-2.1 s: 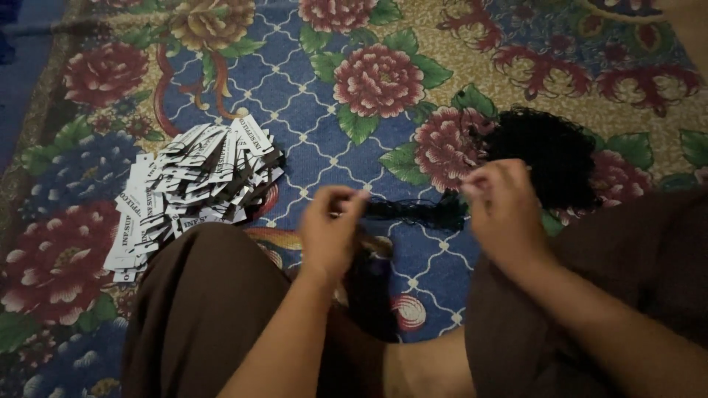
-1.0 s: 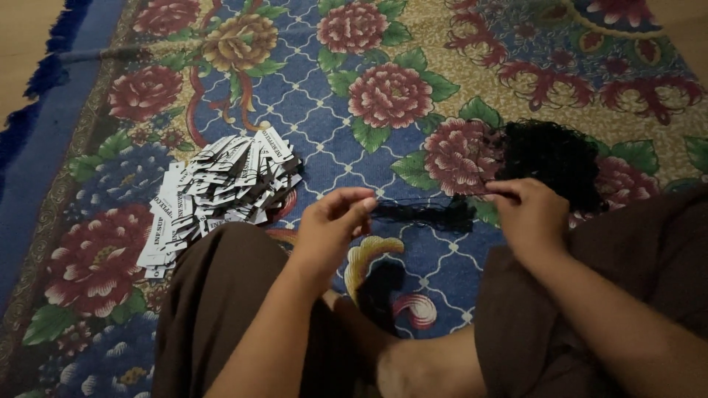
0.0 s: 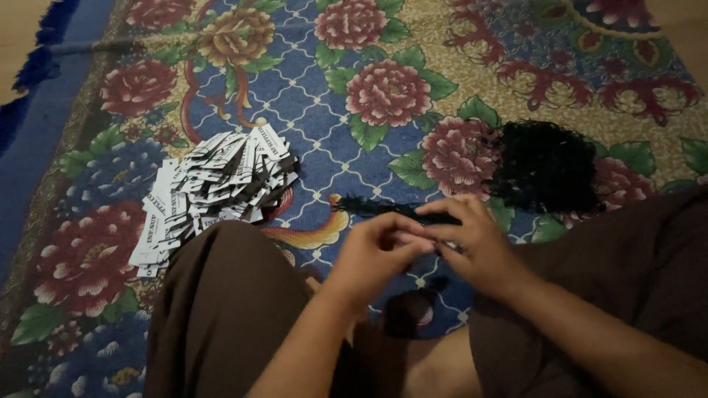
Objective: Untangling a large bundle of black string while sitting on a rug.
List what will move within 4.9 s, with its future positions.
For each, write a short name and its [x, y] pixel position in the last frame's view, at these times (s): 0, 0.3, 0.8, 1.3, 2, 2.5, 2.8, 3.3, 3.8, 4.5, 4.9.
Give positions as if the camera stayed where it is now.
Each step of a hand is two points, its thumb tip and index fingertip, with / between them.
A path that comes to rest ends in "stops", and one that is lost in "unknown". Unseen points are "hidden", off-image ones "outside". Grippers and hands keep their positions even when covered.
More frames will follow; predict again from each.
thin black string: [429, 235] [413, 206] [390, 207] [401, 208] hidden hidden hidden hidden hidden hidden hidden
thin black string: hidden hidden hidden hidden [494, 179] [532, 165] [447, 220] [460, 188] [401, 208] [408, 209] [408, 209]
left hand: [431, 252]/[425, 235] [384, 205]/[376, 202] [332, 202]/[323, 200] [340, 207]/[331, 208] [335, 200]/[326, 207] [351, 198]/[338, 195] [453, 239]/[459, 210] [396, 202]/[401, 202] [340, 213]/[335, 209] [347, 212]/[339, 214] [348, 209]/[337, 209]
right hand: [435, 241]/[417, 233] [443, 211]/[448, 212] [454, 217]/[455, 211] [463, 221]/[464, 214] [500, 191]/[505, 186] [536, 165]/[540, 160] [453, 219]/[445, 209] [536, 176]/[530, 175] [472, 214]/[468, 206] [473, 216]/[473, 213] [472, 217]/[471, 214]

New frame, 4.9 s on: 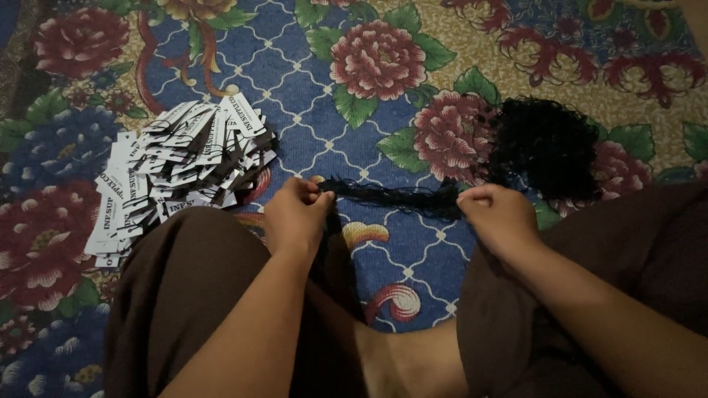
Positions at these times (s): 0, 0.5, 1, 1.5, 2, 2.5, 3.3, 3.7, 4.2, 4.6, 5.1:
thin black string: hidden hidden hidden [481, 131] [447, 173] [428, 208] [395, 197] [394, 199] hidden hidden hidden
thin black string: hidden hidden hidden hidden hidden hidden hidden hidden hidden [484, 154] [454, 194]
left hand: [331, 199]/[319, 198] [316, 184]/[310, 198] [309, 189]/[300, 192] [310, 191]/[302, 191] [372, 204]/[369, 178] [409, 214]/[415, 212] [325, 197]/[324, 195] [327, 200]/[321, 196] [322, 205]/[312, 199] [323, 209]/[312, 201] [385, 233]/[385, 211]
right hand: [462, 206]/[461, 202] [518, 167]/[513, 158] [502, 145]/[510, 138] [488, 138]/[492, 134] [449, 174]/[454, 167] [444, 213]/[443, 209] [465, 208]/[462, 211] [466, 209]/[467, 211] [494, 164]/[493, 156] [489, 162]/[496, 157] [459, 196]/[466, 190]

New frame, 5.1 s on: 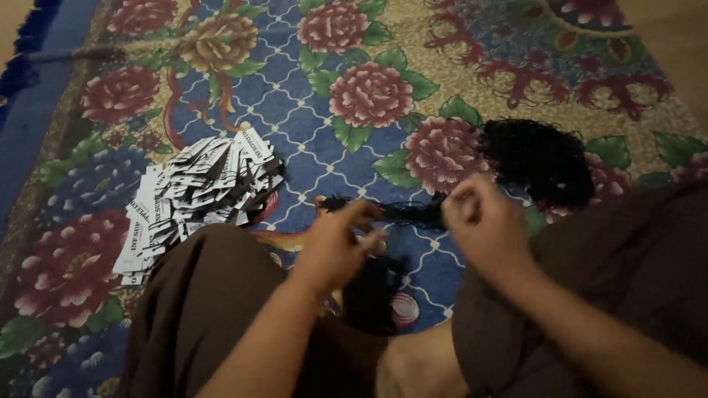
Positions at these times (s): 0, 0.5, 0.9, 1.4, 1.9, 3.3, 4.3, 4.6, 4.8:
thin black string: [445, 205] [416, 239] [407, 239] [413, 227] [394, 213] hidden hidden hidden hidden
left hand: [380, 241]/[380, 221] [401, 251]/[396, 250] [407, 251]/[404, 245] [397, 240]/[397, 238] [333, 209]/[331, 214] [330, 205]/[322, 213] [335, 210]/[326, 215] [339, 212]/[329, 215] [340, 213]/[330, 216]
right hand: [449, 206]/[455, 200] [432, 241]/[429, 240] [411, 248]/[403, 224] [434, 229]/[431, 218] [457, 219]/[458, 213] [478, 190]/[482, 176] [483, 183]/[484, 175] [473, 182]/[468, 175] [478, 184]/[471, 171]

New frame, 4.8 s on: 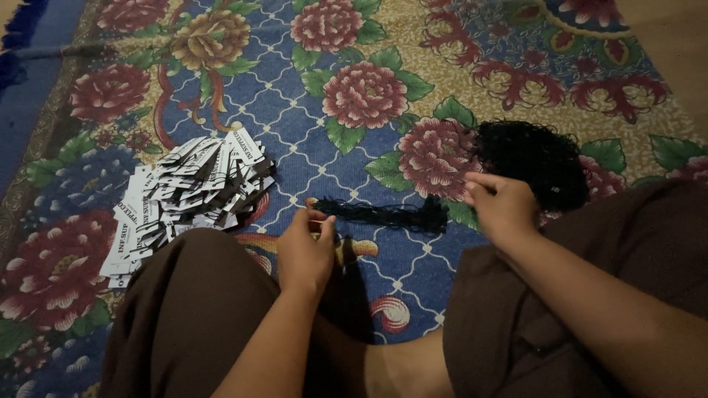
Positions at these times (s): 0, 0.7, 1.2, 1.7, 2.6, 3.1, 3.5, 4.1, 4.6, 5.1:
thin black string: [466, 180] [461, 184] [476, 178] [475, 181] [468, 174] [456, 180] [446, 179] [434, 179] [373, 201] [381, 216]
left hand: [334, 221]/[324, 224] [340, 224]/[330, 225] [341, 226]/[332, 226] [342, 227]/[334, 226] [352, 225]/[343, 224] [393, 218]/[382, 213] [457, 206]/[460, 191] [428, 172]/[416, 162] [320, 198]/[307, 190] [324, 220]/[320, 217]
right hand: [474, 191]/[467, 178] [462, 198]/[463, 184] [474, 193]/[477, 177] [483, 186]/[476, 178] [474, 177]/[481, 172] [457, 183]/[459, 176] [446, 181]/[450, 178] [450, 188]/[453, 180] [437, 209]/[437, 200] [443, 224]/[449, 215]

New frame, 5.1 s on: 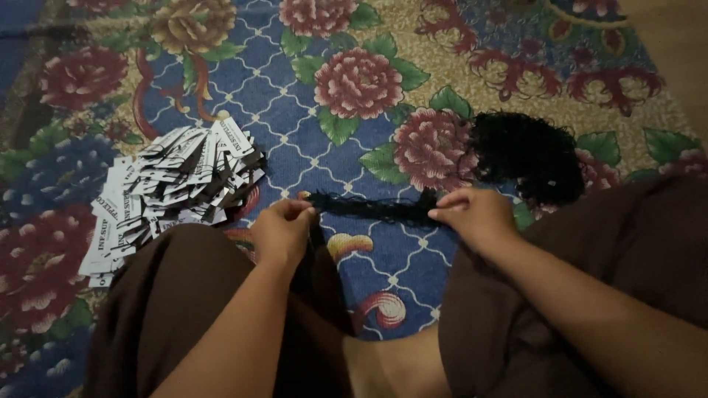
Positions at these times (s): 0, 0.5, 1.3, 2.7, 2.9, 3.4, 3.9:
thin black string: hidden hidden [475, 166] [488, 172] [481, 170] [461, 178] [471, 166]
left hand: [314, 216]/[309, 213] [314, 210]/[304, 211] [314, 211]/[303, 208] [380, 236]/[370, 222] [420, 218]/[407, 213] [471, 204]/[485, 169] [470, 187]/[474, 142]
right hand: [435, 219]/[441, 210] [453, 192]/[459, 188] [486, 171]/[490, 166] [494, 178]/[497, 168] [487, 172]/[493, 166] [466, 187]/[466, 180] [469, 176]/[471, 176]

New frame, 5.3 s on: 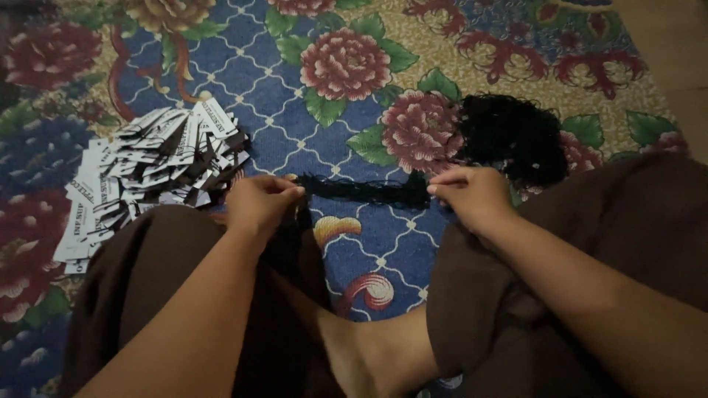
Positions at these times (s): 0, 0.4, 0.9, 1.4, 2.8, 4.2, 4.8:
thin black string: hidden hidden [461, 164] [481, 157] [375, 162] hidden hidden
thin black string: hidden hidden hidden hidden hidden [453, 157] [367, 191]
left hand: [299, 196]/[293, 193] [299, 197]/[289, 191] [298, 197]/[287, 185] [297, 200]/[288, 187] [313, 173]/[312, 169] [300, 194]/[289, 187] [339, 196]/[337, 172]
right hand: [432, 194]/[431, 185] [422, 186]/[431, 178] [467, 169]/[476, 168] [493, 159]/[473, 180] [437, 159]/[446, 162] [459, 159]/[467, 164] [395, 191]/[401, 188]

